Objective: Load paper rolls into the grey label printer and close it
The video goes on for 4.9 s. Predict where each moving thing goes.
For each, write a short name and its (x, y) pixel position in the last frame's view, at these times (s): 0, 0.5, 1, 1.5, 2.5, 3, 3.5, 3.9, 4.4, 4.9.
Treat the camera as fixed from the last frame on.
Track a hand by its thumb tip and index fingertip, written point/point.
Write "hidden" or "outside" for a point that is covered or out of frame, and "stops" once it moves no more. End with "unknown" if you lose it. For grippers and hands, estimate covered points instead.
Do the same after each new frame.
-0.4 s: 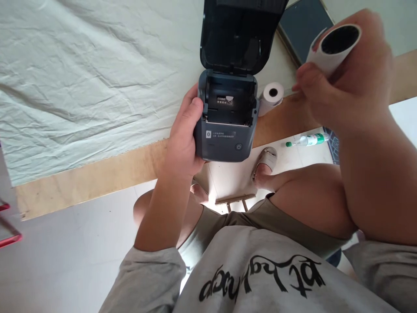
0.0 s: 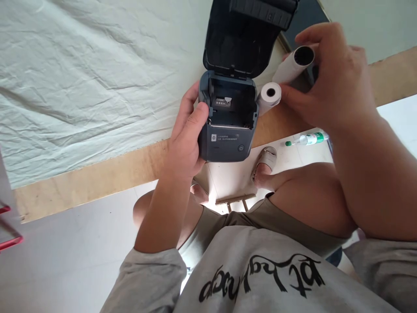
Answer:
thick white paper roll with small core: (269, 96) (269, 96) (271, 107) (285, 74) (233, 120) (233, 142) (229, 143) stops
left hand: (204, 95)/(211, 83) (202, 95)/(210, 83) (202, 97)/(209, 83) (213, 105)/(214, 85) (229, 133)/(217, 84) (228, 133)/(218, 86) (208, 100)/(224, 100) (201, 97)/(223, 106) (195, 100)/(204, 122) (194, 99)/(199, 127)
right hand: (280, 95)/(294, 46) (264, 116)/(261, 87) (264, 120)/(260, 105) (275, 108)/(281, 53) (281, 105)/(285, 66) (267, 106)/(260, 66) (238, 124)/(240, 78) (240, 124)/(241, 77) (244, 134)/(237, 71) (245, 138)/(237, 73)

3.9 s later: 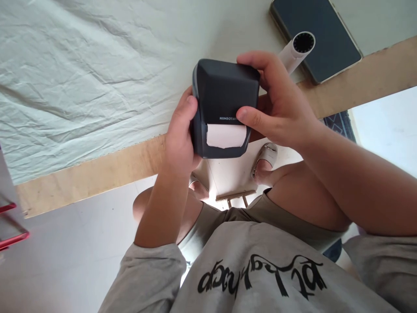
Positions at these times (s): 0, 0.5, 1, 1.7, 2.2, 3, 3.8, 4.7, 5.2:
thin white paper roll with wide black core: (296, 52) (296, 52) (296, 52) (296, 52) (296, 52) (296, 52) (296, 52) (300, 69) (248, 92)
thick white paper roll with small core: (226, 136) (225, 137) (225, 137) (227, 132) (236, 110) (342, 44) (270, 96) stops
left hand: (194, 87)/(218, 97) (189, 91)/(199, 115) (189, 90)/(194, 119) (189, 87)/(205, 108) (196, 88)/(226, 96) (200, 90)/(212, 82) (202, 88)/(212, 83) (200, 92)/(211, 82) (210, 105)/(217, 89)
right hand: (237, 116)/(237, 67) (240, 126)/(232, 59) (241, 130)/(232, 61) (245, 131)/(253, 62) (263, 89)/(251, 80) (299, 83)/(297, 52) (303, 76)/(318, 9) (284, 90)/(291, 45) (246, 104)/(241, 69)

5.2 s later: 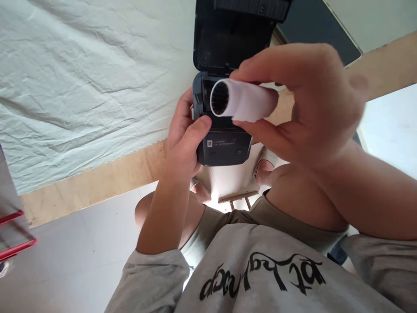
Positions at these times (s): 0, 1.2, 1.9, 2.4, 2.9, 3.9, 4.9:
grey label printer: (223, 122) (226, 117) (222, 117) (221, 110) (216, 110) (222, 112) (221, 114)
thin white paper roll with wide black core: (242, 100) (231, 141) (226, 142) (226, 137) (221, 136) (226, 110) (285, 68)
left hand: (206, 112)/(213, 95) (222, 137)/(214, 96) (210, 112)/(211, 95) (175, 91)/(209, 79) (172, 94)/(205, 101) (194, 93)/(215, 109) (201, 103)/(202, 85)
right hand: (242, 110)/(236, 75) (337, 40)/(312, 0) (230, 129)/(235, 77) (237, 123)/(235, 69) (235, 129)/(229, 67) (259, 85)/(241, 86) unknown

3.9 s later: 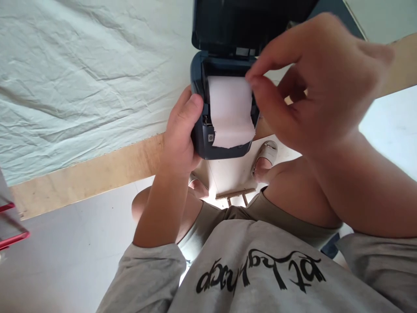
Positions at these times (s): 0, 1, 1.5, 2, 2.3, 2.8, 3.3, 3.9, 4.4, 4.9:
thin white paper roll with wide black core: (231, 100) (293, 59) (318, 43) (301, 44) stops
thick white paper roll with small core: (272, 95) (272, 95) (272, 95) (272, 95) (275, 95) (273, 100) (290, 52) (228, 98) (231, 112) (231, 136)
left hand: (197, 80)/(218, 99) (204, 92)/(205, 73) (205, 90)/(209, 71) (207, 89)/(210, 72) (207, 91)/(210, 70) (205, 90)/(208, 70) (206, 91)/(211, 71) (201, 95)/(208, 70) (223, 137)/(208, 71) (225, 131)/(214, 75)

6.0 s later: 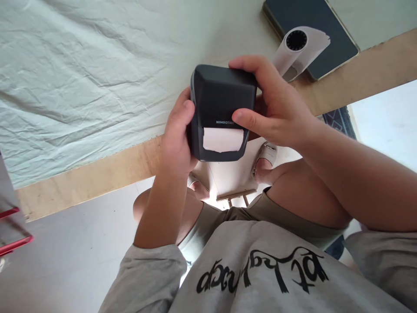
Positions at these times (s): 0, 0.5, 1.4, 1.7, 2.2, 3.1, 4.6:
thin white paper roll with wide black core: (292, 50) (292, 50) (292, 50) (292, 50) (292, 50) (292, 50) (233, 130)
thick white paper roll with small core: (223, 140) (221, 143) (229, 107) (232, 117) (256, 90) (265, 96) (265, 96)
left hand: (192, 95)/(212, 95) (187, 95)/(205, 100) (203, 105)/(217, 91) (211, 110)/(223, 92) (206, 104)/(217, 96) (202, 98)/(210, 88) (204, 98)/(211, 97)
right hand: (230, 118)/(228, 70) (235, 137)/(225, 71) unknown

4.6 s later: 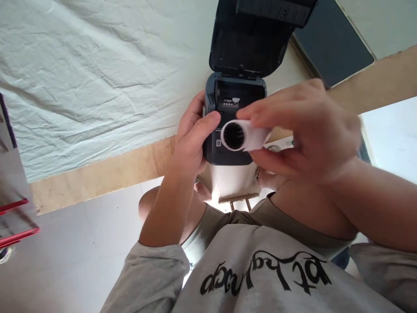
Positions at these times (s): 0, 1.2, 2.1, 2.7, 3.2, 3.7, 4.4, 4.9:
thin white paper roll with wide black core: (246, 136) (242, 141) (243, 143) (234, 139) (233, 140) (237, 112) (248, 119) (367, 38)
left hand: (219, 104)/(225, 103) (231, 141)/(217, 87) (219, 110)/(231, 91) (201, 100)/(209, 121) (201, 99)/(211, 119) (206, 106)/(223, 97) (207, 113)/(221, 105) (210, 105)/(223, 104)
right hand: (248, 142)/(240, 117) (387, 40)/outside (252, 123)/(254, 76) (251, 130)/(246, 81) (247, 136)/(261, 79) (268, 94)/(255, 92) (254, 122)/(252, 103) (405, 10)/outside

